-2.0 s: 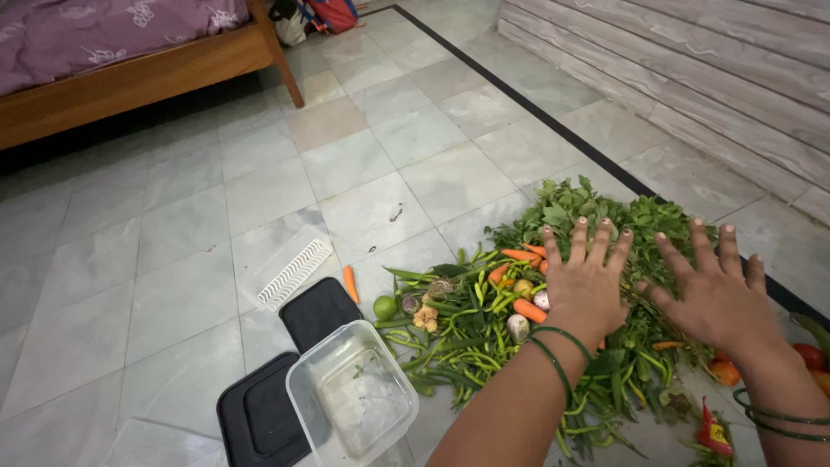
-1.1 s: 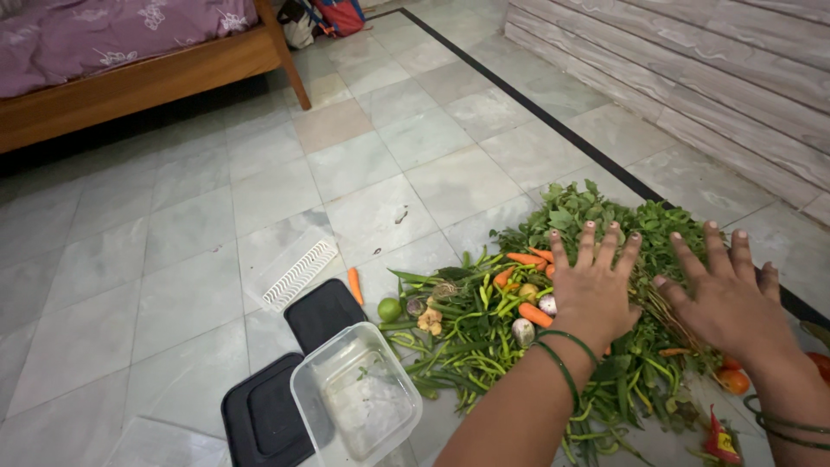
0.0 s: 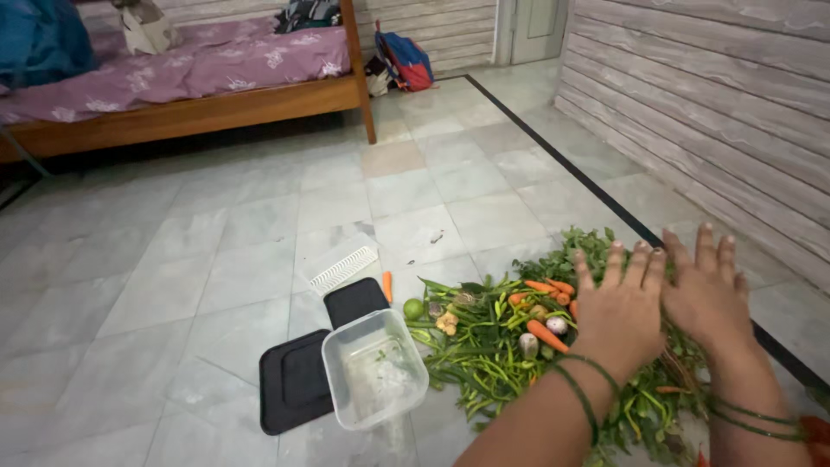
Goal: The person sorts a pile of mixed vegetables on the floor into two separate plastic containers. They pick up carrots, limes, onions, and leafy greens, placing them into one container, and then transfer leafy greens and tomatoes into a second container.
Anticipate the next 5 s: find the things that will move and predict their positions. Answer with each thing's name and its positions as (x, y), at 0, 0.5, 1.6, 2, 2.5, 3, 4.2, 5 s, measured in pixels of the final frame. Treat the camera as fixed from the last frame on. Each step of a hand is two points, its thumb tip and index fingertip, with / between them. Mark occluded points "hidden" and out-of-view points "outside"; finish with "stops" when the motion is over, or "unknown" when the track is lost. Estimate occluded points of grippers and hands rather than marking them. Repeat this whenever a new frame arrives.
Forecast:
clear plastic container: (375, 368) (375, 368) (397, 350) (511, 298) (512, 284) (490, 293) (506, 307) (515, 302)
long tapered carrot: (546, 336) (546, 336) (546, 336) (550, 337) (555, 338) (560, 340) (488, 293) (488, 293)
thick orange carrot: (575, 310) (575, 310) (575, 310) (575, 310) (575, 310) (575, 310) (580, 301) (597, 275)
left hand: (652, 322)/(656, 250) (539, 330)/(535, 271) (433, 317)/(414, 279) (472, 328)/(455, 297) (481, 337)/(463, 311) (485, 339)/(461, 318) (486, 345)/(466, 322) (504, 346)/(477, 326)
right hand: (654, 266)/(669, 231) (563, 300)/(580, 259) (458, 353)/(458, 325) (573, 313)/(586, 280) (612, 303)/(618, 296) (563, 357)/(571, 344) (583, 303)/(586, 300) (601, 275)/(614, 278)

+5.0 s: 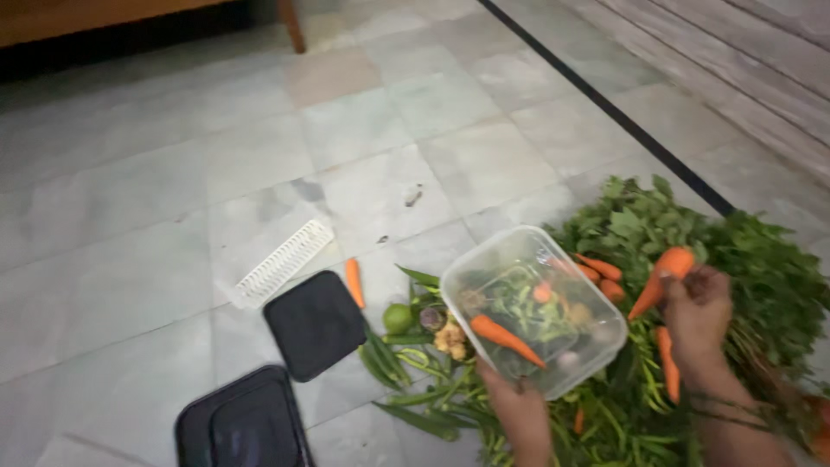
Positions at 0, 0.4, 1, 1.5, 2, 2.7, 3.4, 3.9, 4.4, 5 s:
clear plastic container: (533, 313) (548, 313) (536, 315) (538, 310) (550, 310) (537, 312) (548, 313) (558, 302) (565, 304) (527, 297)
thick orange carrot: (663, 279) (521, 316) (532, 318) stops
pointed orange carrot: (691, 355) (691, 355) (691, 355) (678, 330) (688, 287) (507, 333) stops
slim orange carrot: (668, 363) (668, 363) (668, 363) (668, 363) (668, 363) (663, 367) (659, 371) (667, 258) (555, 308) (539, 302)
left hand: (525, 384)/(482, 353) (537, 376)/(491, 344) (537, 360)/(493, 340) (541, 380)/(493, 353) (554, 372)/(500, 346) (548, 384)/(497, 354) (553, 400)/(498, 362) (569, 382)/(517, 351) (564, 354)/(533, 335) (521, 355)/(489, 333)
right hand: (663, 273)/(679, 276) (521, 317)/(531, 294) (594, 294)/(599, 276) (687, 337)/(697, 329) (686, 292)/(675, 292) (613, 291)/(612, 281) (654, 368)/(665, 356) (630, 282)/(644, 259) (575, 305)/(567, 282) (620, 294)/(632, 289)

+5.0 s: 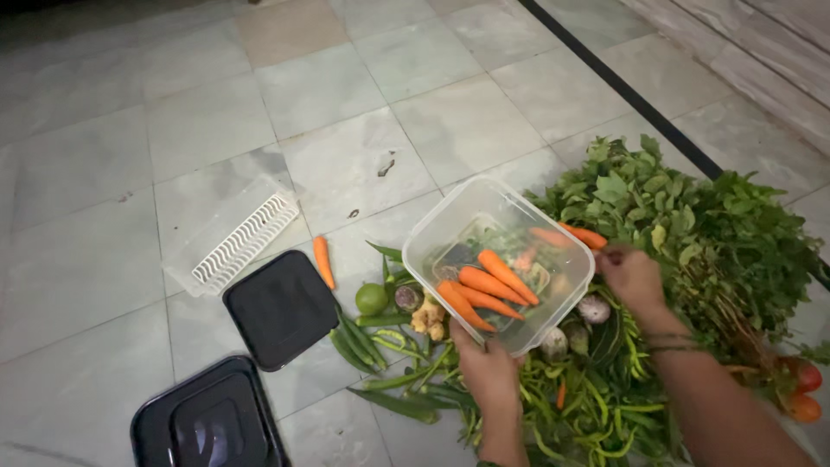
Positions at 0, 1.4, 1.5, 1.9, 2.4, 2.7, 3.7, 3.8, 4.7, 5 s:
clear plastic container: (498, 266) (506, 261) (506, 259) (509, 256) (505, 262) (507, 258) (504, 263) (506, 261) (469, 280) (470, 286)
tapered orange carrot: (600, 262) (535, 265) stops
small orange carrot: (585, 236) (588, 229) (587, 230) (615, 186) (491, 312) stops
conical orange carrot: (551, 237) (551, 237) (551, 237) (551, 237) (551, 237) (551, 237) (498, 237) (494, 238) (455, 277) (455, 277)
small purple-white eggplant: (594, 309) (594, 309) (594, 309) (594, 309) (594, 309) (594, 309) hidden hidden (580, 307) (611, 303)
left hand: (491, 328)/(458, 305) (510, 317)/(459, 294) (508, 316)/(457, 294) (514, 318)/(460, 293) (516, 316)/(465, 296) (504, 339)/(466, 313) (506, 343)/(462, 321) (505, 332)/(462, 310) (480, 337)/(440, 307) (484, 336)/(445, 307)
right hand: (599, 256)/(611, 250) (588, 248)/(597, 232) (585, 250)/(596, 242) (618, 206)/(615, 188) (591, 233)/(590, 223) (581, 247)/(584, 236) (529, 231)/(523, 219) (533, 227)/(525, 216) (576, 320)/(582, 294) (607, 309)/(616, 293)

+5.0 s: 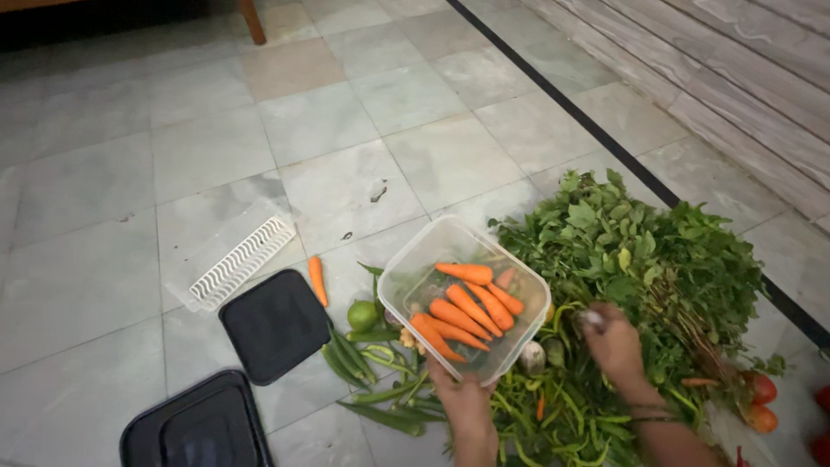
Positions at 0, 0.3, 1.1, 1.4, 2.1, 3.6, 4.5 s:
clear plastic container: (463, 300) (433, 312) (407, 248) (293, 316) (260, 325) (353, 342) (346, 362)
green lime: (363, 315) (363, 315) (363, 315) (363, 315) (363, 315) (498, 280) outside
small purple-white eggplant: (591, 319) (603, 315) (582, 338) (575, 347) stops
ginger root: (410, 340) (410, 340) (410, 340) (410, 340) (471, 263) (477, 261) (477, 261)
left hand: (477, 344)/(441, 320) (444, 359)/(414, 328) (365, 332)/(328, 292) (273, 410)/(235, 357) (249, 413)/(211, 372) (359, 378)/(352, 318) outside
right hand: (587, 323)/(594, 308) (597, 313)/(602, 299) (502, 292)/(499, 263) (412, 326)/(412, 307) (466, 281)/(463, 259) (516, 270)/(505, 258) outside

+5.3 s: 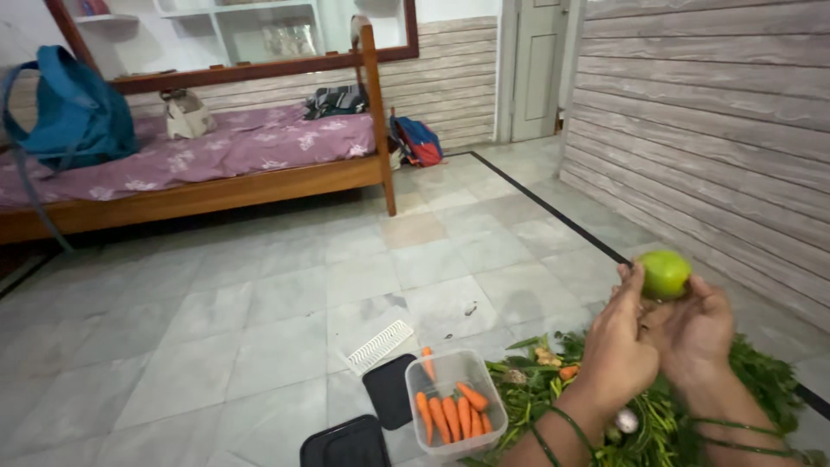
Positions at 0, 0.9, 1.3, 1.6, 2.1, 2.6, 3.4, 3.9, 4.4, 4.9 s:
clear plastic container: (455, 401) (455, 401) (455, 401) (453, 403) (459, 414) (440, 421) (374, 422) (410, 426) (407, 414) (402, 421)
green lime: (661, 275) (621, 290) (538, 304) (485, 354) (436, 435) (387, 443) stops
left hand: (642, 326)/(635, 261) (623, 323)/(601, 275) (439, 338)/(428, 303) (400, 413)/(392, 388) (432, 453)/(410, 433) (408, 464)/(391, 438) (388, 440)/(382, 414) (406, 450)/(398, 425) (410, 451)/(389, 415) (447, 457)/(440, 438)
right hand: (696, 281)/(651, 259) (658, 288)/(610, 281) (565, 300)/(531, 300) (499, 351)/(482, 362) (435, 445)/(440, 429) (442, 412)/(433, 398) (454, 430)/(446, 408) (503, 403)/(503, 400) (498, 415)/(496, 404) (478, 394)/(482, 394)

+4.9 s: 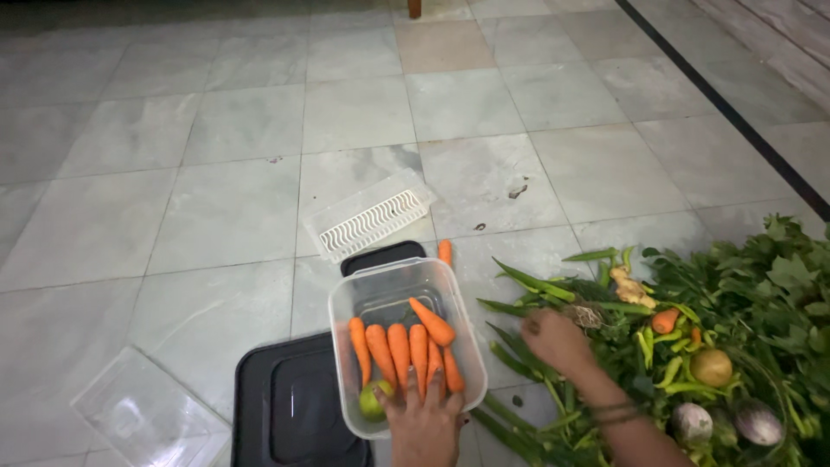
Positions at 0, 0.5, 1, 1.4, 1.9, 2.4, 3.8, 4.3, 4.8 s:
clear plastic container: (406, 345) (413, 349) (414, 338) (403, 342) (386, 325) (384, 313) stops
thin orange carrot: (445, 254) (468, 261) (493, 269) (405, 344) stops
short stubby carrot: (665, 319) (665, 319) (665, 319) (665, 319) (665, 319) (665, 319) (665, 319) (670, 329) (660, 346)
yellow-brown potato: (711, 367) (711, 367) (711, 367) (711, 367) (711, 367) (711, 367) (709, 380) (588, 394) (590, 392)
left hand: (466, 417)/(459, 386) (456, 406)/(449, 384) (454, 420)/(454, 401) (437, 419)/(447, 403) (434, 380)/(448, 359) (502, 457)/(520, 401) (540, 420)/(560, 389) (584, 377)/(587, 373) (590, 387)/(595, 388)
right hand: (525, 327)/(529, 325) (465, 311)/(469, 308) (503, 310)/(509, 304) (461, 341)/(463, 311) (518, 403)/(515, 366) (671, 460)/(677, 430) (701, 392)/(728, 362) (677, 338)/(670, 326) (679, 361)/(677, 335)

